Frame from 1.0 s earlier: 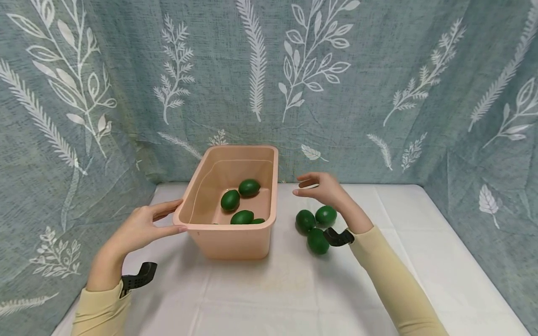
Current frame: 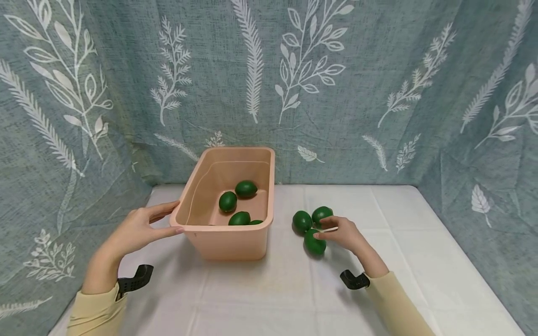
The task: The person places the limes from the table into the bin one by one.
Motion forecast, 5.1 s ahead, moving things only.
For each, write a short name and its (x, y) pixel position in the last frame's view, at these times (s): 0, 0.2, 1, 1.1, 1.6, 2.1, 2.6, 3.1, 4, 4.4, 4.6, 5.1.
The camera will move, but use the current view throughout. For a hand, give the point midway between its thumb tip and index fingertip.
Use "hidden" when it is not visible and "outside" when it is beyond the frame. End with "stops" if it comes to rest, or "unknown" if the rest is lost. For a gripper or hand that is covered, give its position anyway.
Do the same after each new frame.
green lime: (314, 243) (314, 243) (315, 242) (316, 242) (322, 230) (317, 211) (300, 192) (274, 178) (238, 177) (216, 211) stops
right hand: (305, 225) (304, 231) (303, 236) (304, 236) (310, 225) (305, 206) (288, 188) (263, 175) (231, 165) (240, 168) (249, 170) (272, 172)

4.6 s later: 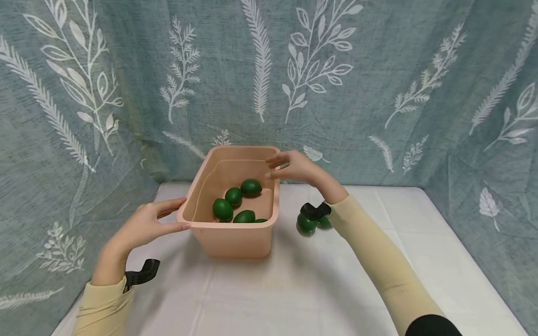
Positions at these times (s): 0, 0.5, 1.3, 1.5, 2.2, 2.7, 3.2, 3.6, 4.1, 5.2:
green lime: (325, 220) (325, 220) (325, 220) (325, 220) (325, 220) (325, 220) (327, 216) (327, 217) (329, 210) (306, 178)
right hand: (255, 168) (278, 171) (305, 185) (310, 190) (320, 204) (316, 209) (314, 211) (314, 211) (316, 205) (294, 174)

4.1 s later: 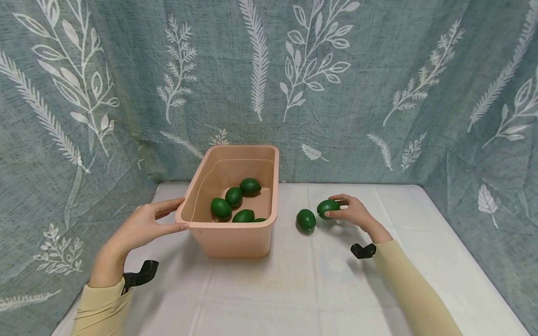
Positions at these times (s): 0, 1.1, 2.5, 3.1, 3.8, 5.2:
green lime: (328, 209) (305, 177) (235, 198) (260, 200) stops
right hand: (315, 204) (292, 173) (244, 160) (270, 167) (291, 190) (293, 215)

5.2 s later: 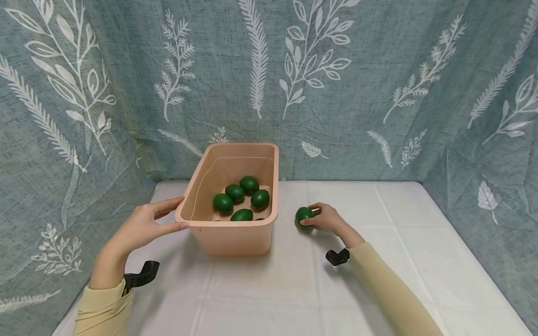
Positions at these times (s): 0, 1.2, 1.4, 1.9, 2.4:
green lime: (305, 218) (308, 195) (304, 187) (286, 171) (262, 168)
right hand: (293, 213) (295, 192) (292, 184) (274, 168) (251, 164)

